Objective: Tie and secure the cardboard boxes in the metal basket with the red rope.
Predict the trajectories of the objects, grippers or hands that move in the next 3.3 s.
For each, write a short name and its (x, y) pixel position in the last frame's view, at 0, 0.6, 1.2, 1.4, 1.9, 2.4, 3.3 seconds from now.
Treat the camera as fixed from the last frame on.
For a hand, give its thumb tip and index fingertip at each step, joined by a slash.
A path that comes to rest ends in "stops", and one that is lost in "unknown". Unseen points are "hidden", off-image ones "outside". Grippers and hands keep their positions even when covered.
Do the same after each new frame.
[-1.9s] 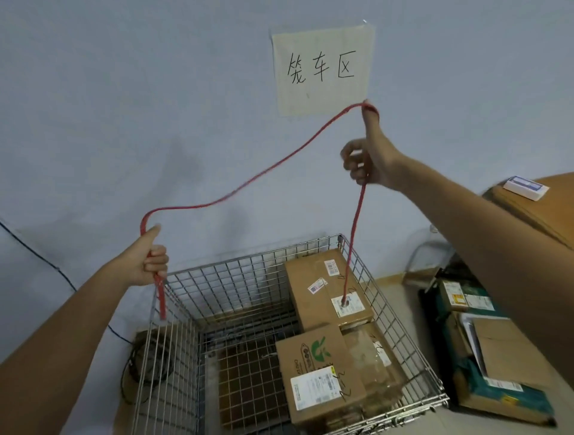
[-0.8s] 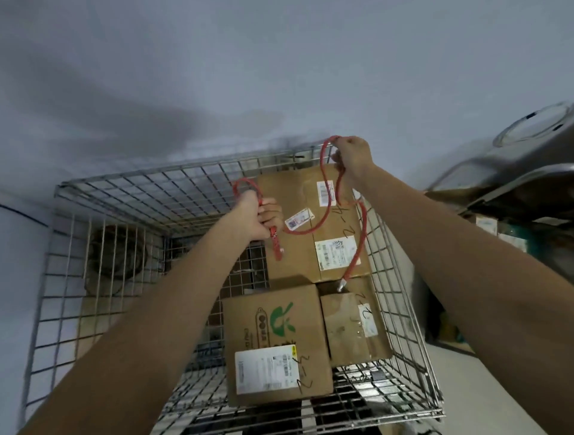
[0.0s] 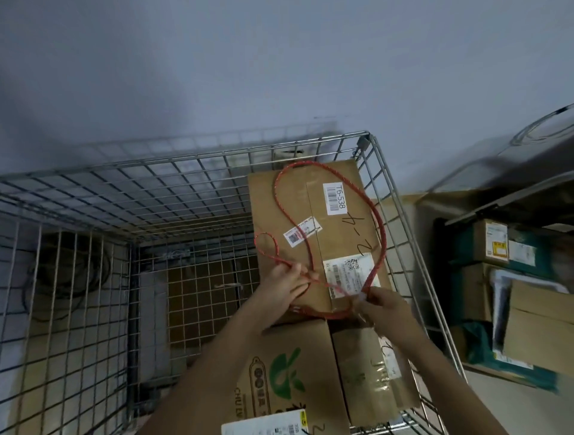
red rope with hooks: (300, 164) (337, 113) (300, 127) (296, 160) (296, 179) (326, 145) (249, 141)
left hand: (302, 267)/(308, 275) (217, 161)/(253, 187) (134, 71)/(186, 102) (209, 168)/(220, 184) (268, 184)/(270, 174) (275, 151)/(279, 156) (231, 126)/(234, 128)
right hand: (355, 299)/(350, 299) (421, 53)/(424, 64) outside (376, 84)/(381, 81) (367, 150)/(373, 137) (409, 134)/(415, 127) (332, 133)/(320, 130)

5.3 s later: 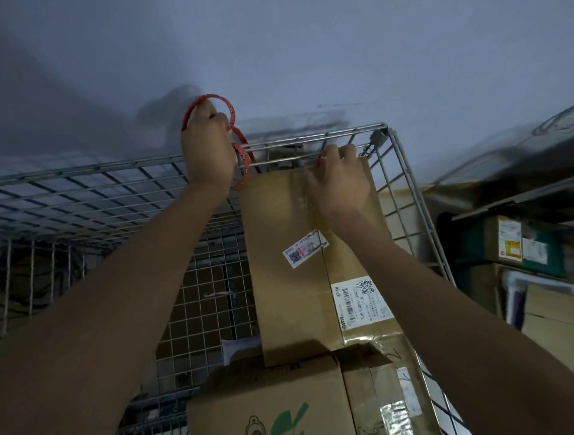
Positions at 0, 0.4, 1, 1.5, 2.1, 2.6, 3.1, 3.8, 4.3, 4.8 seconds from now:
red rope with hooks: (242, 137) (242, 138) (273, 111) (319, 136) (337, 136) (314, 123) (285, 116) (326, 172) (328, 180) (323, 169)
left hand: (216, 126)/(228, 128) (218, 124)/(227, 128) (200, 139)/(221, 155) (252, 368)/(262, 389) (226, 230)/(259, 262) (155, 104)/(173, 126) (191, 70)/(219, 85) (188, 115)/(198, 124) (166, 97)/(179, 105) (198, 127)/(211, 131)
right hand: (311, 168)/(330, 153) (320, 178)/(314, 169) (366, 343)/(364, 335) outside (244, 361)/(243, 347) (302, 185)/(298, 187) (343, 86)/(333, 86) (261, 153)/(263, 128) (252, 159)/(249, 147) (308, 114)/(307, 123)

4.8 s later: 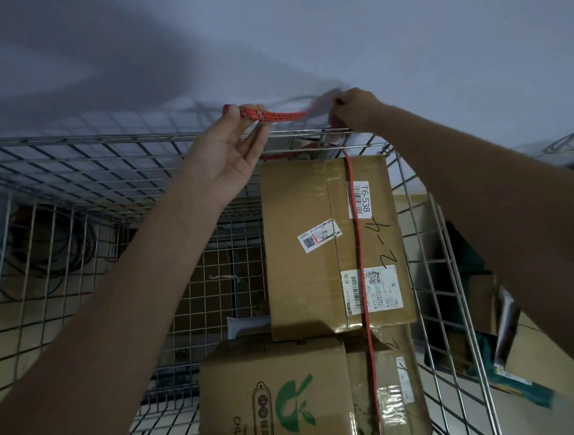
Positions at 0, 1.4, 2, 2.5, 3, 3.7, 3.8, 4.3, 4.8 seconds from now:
red rope with hooks: (347, 160) (350, 159) (365, 163) hidden hidden (305, 407) (310, 407) (316, 394) (306, 384)
left hand: (241, 106)/(255, 110) (332, 180)/(327, 188) (339, 385)/(332, 392) unknown
right hand: (336, 107)/(333, 117) (321, 100)/(318, 107) (363, 398)/(371, 356) unknown

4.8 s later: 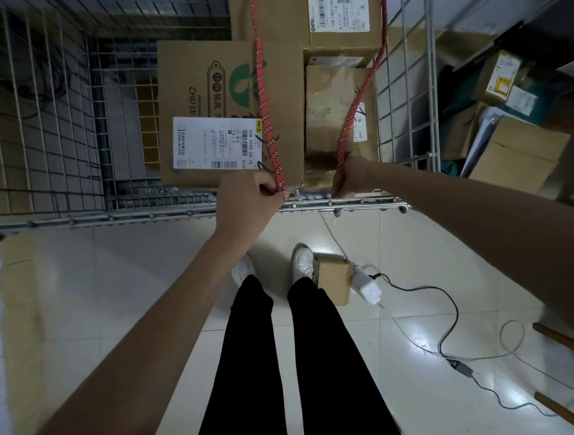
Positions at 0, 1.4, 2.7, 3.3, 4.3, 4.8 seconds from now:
red rope with hooks: (260, 63) (261, 51) (262, 49) (263, 54) stops
right hand: (335, 196)/(337, 191) (351, 184)/(350, 183) (364, 182)/(363, 185) (355, 179)/(356, 172) (345, 192)/(347, 186) (344, 186)/(343, 185)

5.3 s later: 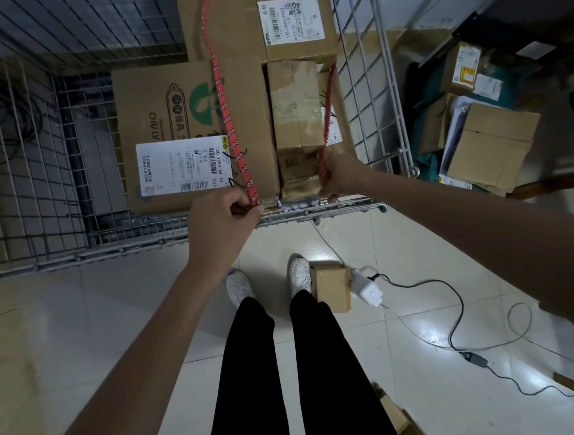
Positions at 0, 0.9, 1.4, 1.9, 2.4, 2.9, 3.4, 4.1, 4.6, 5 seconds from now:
red rope with hooks: (217, 72) (240, 100) (246, 110) (256, 117) (254, 116) (251, 108) (247, 108) (260, 36) (270, 6) (273, 20)
left hand: (262, 205)/(255, 213) (265, 206)/(257, 208) (266, 207)/(258, 208) (265, 205)/(258, 207) (266, 204)/(258, 208) (266, 206)/(258, 208) (267, 205)/(258, 207) (269, 195)/(265, 201) (261, 202)/(255, 205) (253, 185)/(247, 188)

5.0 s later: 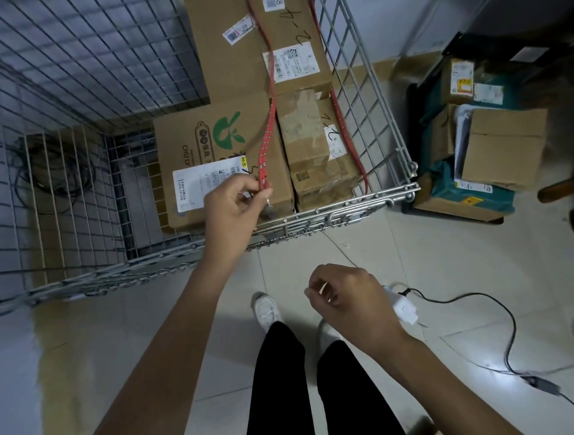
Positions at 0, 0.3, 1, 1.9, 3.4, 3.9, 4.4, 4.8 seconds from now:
red rope with hooks: (271, 58) (262, 43) (263, 24) (266, 18) (260, 19) (270, 49) (271, 39) (270, 32)
left hand: (267, 189)/(262, 192) (295, 273)/(296, 280) (321, 329)/(325, 340) (321, 320)/(316, 330) (329, 329)/(322, 331) (326, 308)/(321, 314) (177, 185)/(160, 185) (226, 200)/(184, 185)
right hand: (308, 289)/(312, 294) (304, 268)/(293, 272) (315, 321)/(310, 324) (350, 237)/(348, 238) (349, 196)/(348, 195) (320, 292)/(323, 293) (334, 306)/(338, 314) (315, 308)/(318, 315)

